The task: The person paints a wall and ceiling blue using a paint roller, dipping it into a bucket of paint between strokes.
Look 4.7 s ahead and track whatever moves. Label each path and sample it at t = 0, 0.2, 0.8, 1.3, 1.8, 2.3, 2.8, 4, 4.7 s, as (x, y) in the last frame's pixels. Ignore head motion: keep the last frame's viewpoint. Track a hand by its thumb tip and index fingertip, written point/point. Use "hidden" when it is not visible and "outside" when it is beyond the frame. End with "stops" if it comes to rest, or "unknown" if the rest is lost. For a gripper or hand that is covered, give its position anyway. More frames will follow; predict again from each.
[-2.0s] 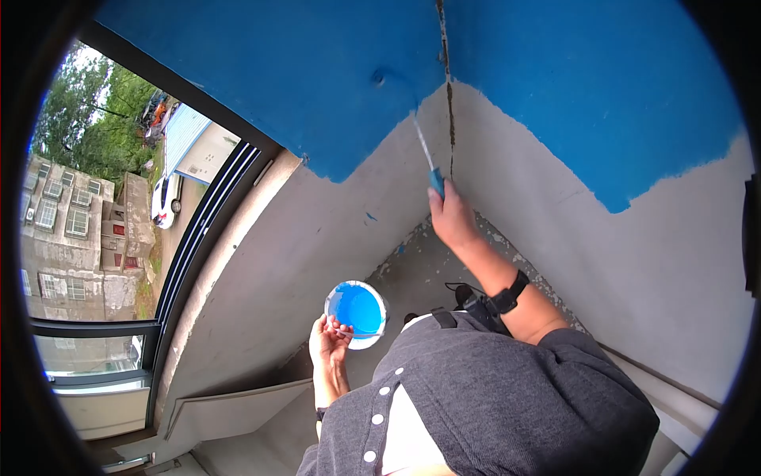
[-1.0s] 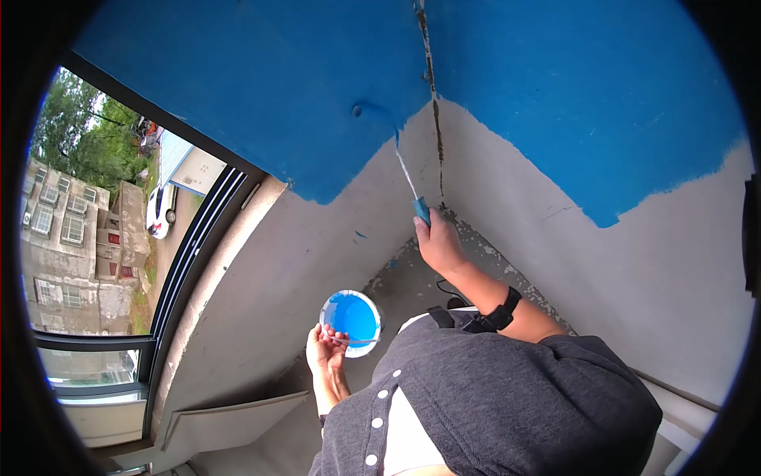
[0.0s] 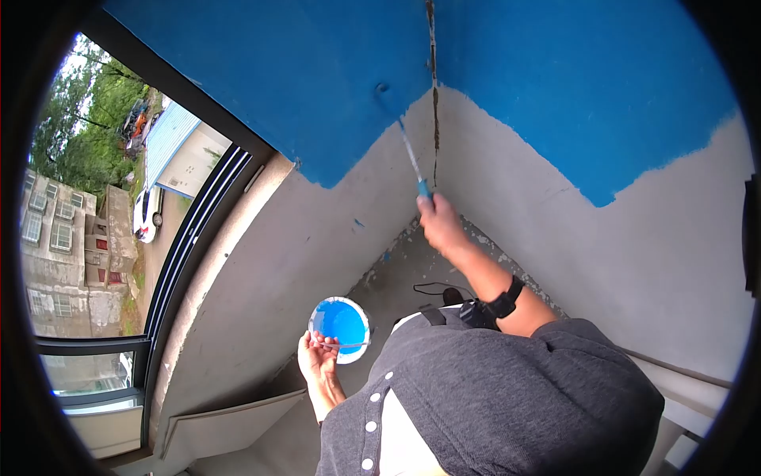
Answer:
small blue paint roller: (403, 131) (434, 103) (375, 175) (369, 188) (362, 186) (366, 181) (369, 150) (397, 97) (356, 9)
white bucket of blue paint: (339, 330) (339, 330) (331, 338) (327, 346) (325, 348) (330, 341) (333, 345) (338, 332) (347, 324)
left hand: (306, 332)/(314, 337) (304, 334)/(314, 339) (302, 342)/(310, 346) (297, 351)/(305, 354) (295, 350)/(303, 354) (299, 344)/(307, 349) (305, 351)/(313, 354) (310, 339)/(317, 343) (317, 330)/(324, 335)
right hand: (421, 197)/(425, 206) (440, 149)/(441, 166) (393, 233)/(397, 246) (396, 240)/(397, 249) (386, 249)/(394, 260) (400, 245)/(409, 248) (421, 211)/(424, 196) (444, 162)/(439, 138) (438, 87)/(424, 51)

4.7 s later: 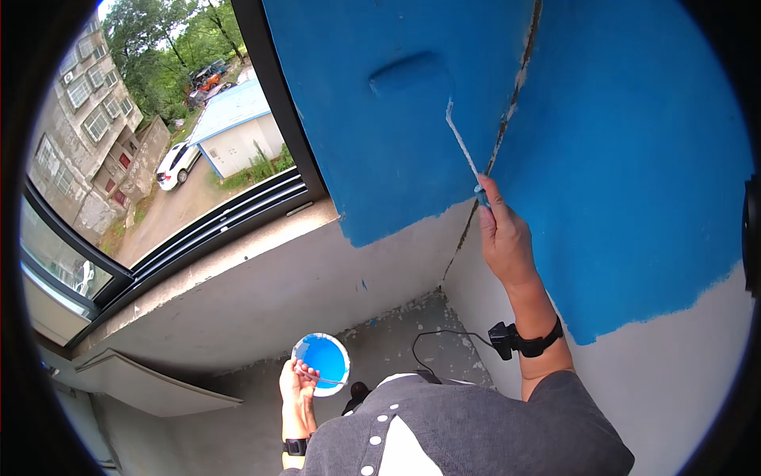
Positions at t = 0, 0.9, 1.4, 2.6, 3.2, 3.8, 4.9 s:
small blue paint roller: (449, 119) (379, 148) (346, 82) hidden (451, 137) (424, 211) (405, 234)
white bucket of blue paint: (321, 364) (299, 378) (292, 394) (293, 395) (297, 396) (297, 400) (308, 385)
left hand: (293, 358)/(297, 364) (279, 369)/(284, 374) (275, 381)/(278, 384) (272, 381)/(277, 388) (275, 383)/(279, 390) (277, 387)/(280, 394) (284, 377)/(288, 383)
right hand: (484, 211)/(486, 179) (420, 256)/(419, 217) (396, 208)/(402, 156) outside (480, 232)/(485, 200) (436, 275)/(437, 250) (428, 299)/(427, 277)

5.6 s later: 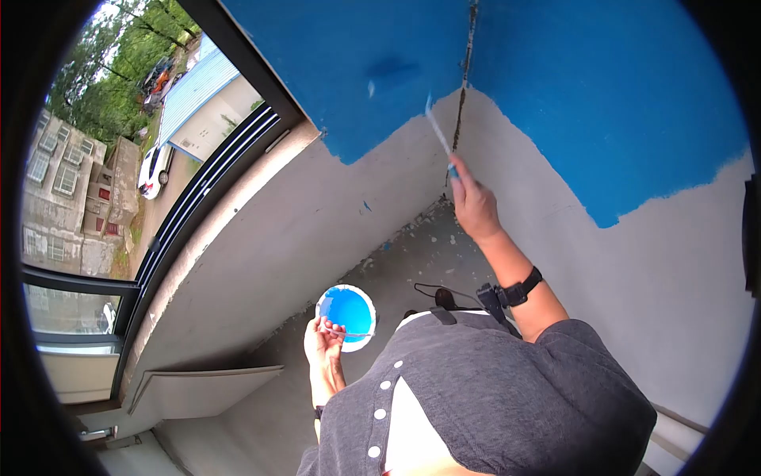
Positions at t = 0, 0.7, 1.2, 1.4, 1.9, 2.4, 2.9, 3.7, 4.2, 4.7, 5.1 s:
small blue paint roller: (429, 114) (449, 102) (479, 147) (533, 185) (684, 228) (529, 213) (518, 233) (504, 235) (518, 254) (518, 268) (536, 279)
white bucket of blue paint: (345, 317) (376, 281) (420, 244) (425, 240) (438, 259) (494, 309) (480, 309) (468, 302) (468, 308) (473, 319) (475, 336)
left hand: (318, 317)/(323, 322) (347, 275)/(353, 280) (400, 233)/(402, 237) (420, 231)/(420, 234) (447, 238)/(449, 244) (504, 279)/(509, 290) (497, 272)/(487, 287) (483, 259)/(471, 274) (494, 277)/(480, 289) (498, 288)/(484, 299) (505, 305)/(503, 322)
right hand: (456, 180)/(457, 154) (460, 167)/(459, 149) (491, 217)/(496, 194) (519, 263)/(540, 240) (607, 302)/(641, 293) (491, 297)/(514, 290) (613, 444)/(629, 440) unknown

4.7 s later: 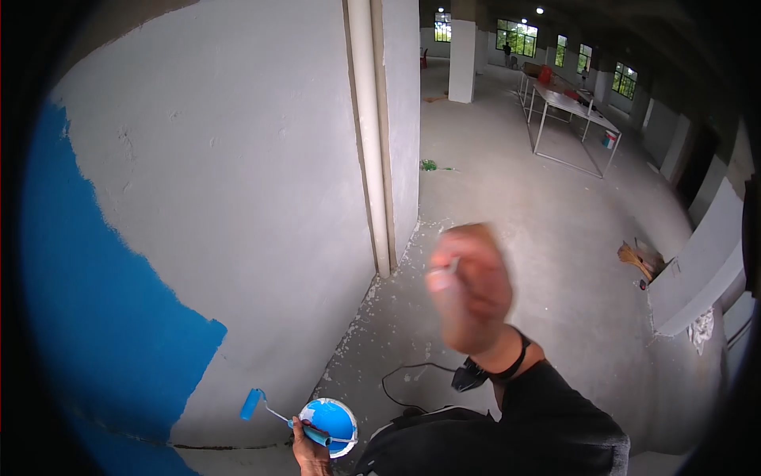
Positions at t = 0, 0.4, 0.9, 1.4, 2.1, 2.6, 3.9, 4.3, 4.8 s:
small blue paint roller: (269, 409) (263, 399) (264, 375) (291, 319) (94, 196) hidden hidden hidden hidden
white bucket of blue paint: (326, 427) (336, 422) (332, 423) (314, 446) outside outside outside stops
left hand: (291, 419)/(305, 426) (297, 412)/(316, 405) (287, 413)/(304, 410) (279, 439)/(295, 433) (283, 474)/(287, 471) outside stops
right hand: (436, 274)/(443, 243) (328, 434)/(311, 414) (316, 401)/(314, 385) (341, 366)/(348, 362) (179, 274)/(166, 235) (68, 178)/(59, 141) unknown

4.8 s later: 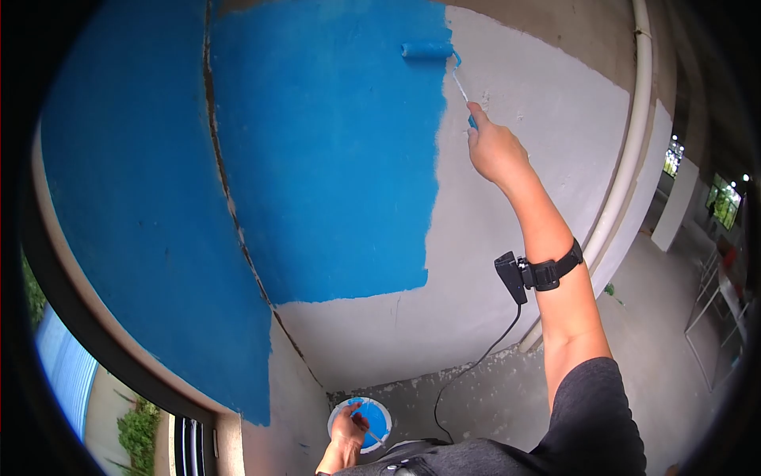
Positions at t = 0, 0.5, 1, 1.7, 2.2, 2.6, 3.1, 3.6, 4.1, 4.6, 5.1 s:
small blue paint roller: (454, 75) (455, 61) (448, 93) (394, 47) (387, 36) (424, 108) (452, 223) (439, 350) (410, 397) (388, 409) (398, 409)
white bucket of blue paint: (360, 425) (365, 426) (363, 427) (361, 429) (350, 422) (359, 426) (371, 430) (371, 413) (375, 410) stops
right hand: (477, 131)/(476, 107) (477, 121)/(475, 98) (465, 151)/(467, 125) (440, 99)/(429, 77) (440, 83)/(427, 64) (460, 173)/(452, 144) (470, 286)/(472, 262) (481, 387)/(475, 370) (465, 406)/(459, 394) (420, 409)/(419, 410) (444, 417)/(432, 408)

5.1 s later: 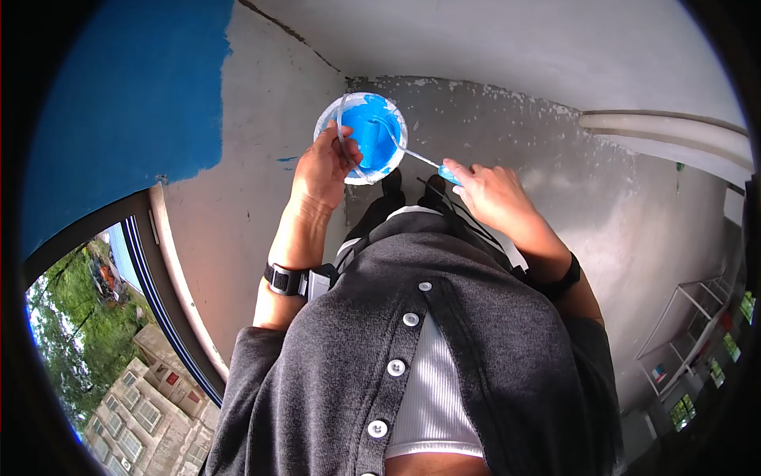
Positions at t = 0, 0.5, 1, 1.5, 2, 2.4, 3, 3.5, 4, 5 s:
small blue paint roller: (398, 145) (374, 136) (379, 139) (383, 138) (382, 137) (398, 138) (396, 144) (390, 138) (395, 134) (401, 105)
right hand: (461, 188)/(451, 162) (431, 166)/(418, 149) (427, 163)/(428, 163) (432, 161)/(431, 163) (433, 161)/(432, 164) (460, 177)/(449, 155) (469, 190)/(458, 166) (469, 180)/(461, 163) (469, 182)/(463, 158) (478, 161)/(476, 139)

